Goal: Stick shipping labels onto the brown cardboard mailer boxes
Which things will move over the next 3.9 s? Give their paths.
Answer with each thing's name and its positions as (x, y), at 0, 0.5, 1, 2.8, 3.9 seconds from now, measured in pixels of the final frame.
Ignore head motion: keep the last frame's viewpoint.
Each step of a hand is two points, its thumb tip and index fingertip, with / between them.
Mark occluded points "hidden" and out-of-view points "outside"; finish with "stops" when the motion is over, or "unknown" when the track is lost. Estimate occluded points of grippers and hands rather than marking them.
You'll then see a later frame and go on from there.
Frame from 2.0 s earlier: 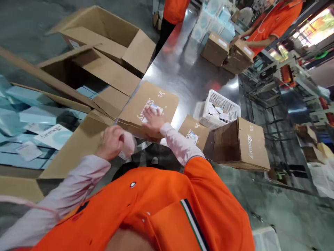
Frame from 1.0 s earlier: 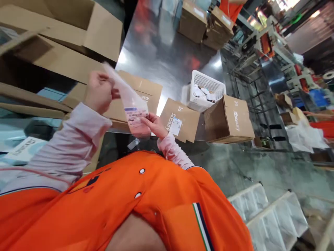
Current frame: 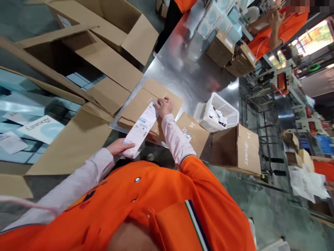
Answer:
strip of shipping labels: (140, 131) (136, 108) (153, 101) (139, 106) (143, 133)
flat brown cardboard mailer box: (149, 108) (157, 109) (193, 122) (194, 136) hidden
flat brown cardboard mailer box: hidden hidden (167, 115) (162, 109) (190, 135)
left hand: (138, 146)/(136, 143) (135, 108)/(133, 109) (156, 111)/(152, 111) (139, 105)/(138, 107) (147, 126)/(145, 128)
right hand: (154, 102)/(159, 100) (156, 130)/(157, 126) (196, 137)/(202, 135) (172, 127)/(176, 125) (147, 120)/(147, 121)

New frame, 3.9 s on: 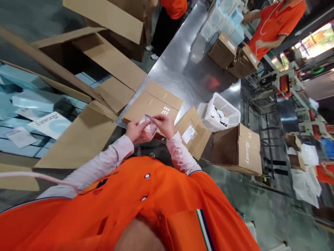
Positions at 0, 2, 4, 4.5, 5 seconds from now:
strip of shipping labels: (147, 130) (163, 105) hidden (155, 108) (156, 134)
flat brown cardboard mailer box: (154, 107) (190, 122) (189, 132) hidden hidden
flat brown cardboard mailer box: hidden (174, 114) hidden hidden (193, 134)
left hand: (151, 122)/(148, 124) (166, 106)/(164, 110) unknown
right hand: (151, 117)/(150, 118) (198, 138)/(202, 138) unknown

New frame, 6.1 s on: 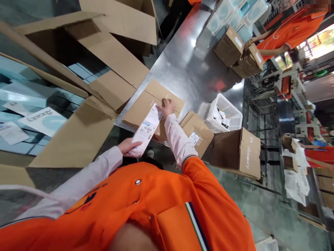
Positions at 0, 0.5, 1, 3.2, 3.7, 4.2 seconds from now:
strip of shipping labels: (145, 132) (153, 123) (163, 112) hidden (155, 111) (154, 136)
flat brown cardboard mailer box: (152, 108) (159, 112) (192, 125) (195, 137) hidden hidden
flat brown cardboard mailer box: hidden hidden (173, 115) (161, 112) (196, 133) (199, 139)
right hand: (158, 104)/(164, 99) (160, 130)/(160, 124) (199, 140)/(203, 140) (165, 129)/(170, 125) (195, 139)/(198, 139) (156, 132)/(158, 127)

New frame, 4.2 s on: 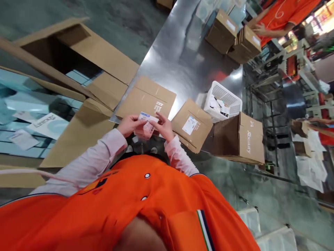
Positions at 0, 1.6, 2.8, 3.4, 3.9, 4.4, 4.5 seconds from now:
strip of shipping labels: (146, 126) (144, 96) (138, 127) (126, 112) (133, 107) (142, 101) (150, 108)
flat brown cardboard mailer box: (148, 101) (180, 108) (191, 125) (191, 125) (191, 125) hidden hidden
flat brown cardboard mailer box: hidden (150, 103) (150, 103) (150, 103) (151, 107) (182, 119) (191, 123)
left hand: (149, 121)/(147, 120) (146, 95)/(146, 98) (144, 124)/(142, 123) (125, 110)/(124, 114) unknown
right hand: (147, 122)/(150, 118) (194, 127)/(195, 125) (147, 106)/(148, 106) (139, 128)/(140, 119) (161, 109)/(169, 106) unknown

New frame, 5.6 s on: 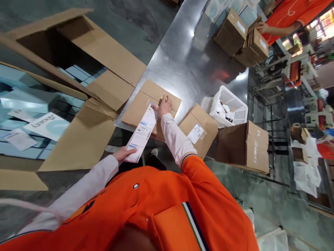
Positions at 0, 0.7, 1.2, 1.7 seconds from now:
strip of shipping labels: (142, 134) (146, 122) (150, 112) (145, 131)
flat brown cardboard mailer box: (151, 108) (174, 117) (195, 125) (196, 130)

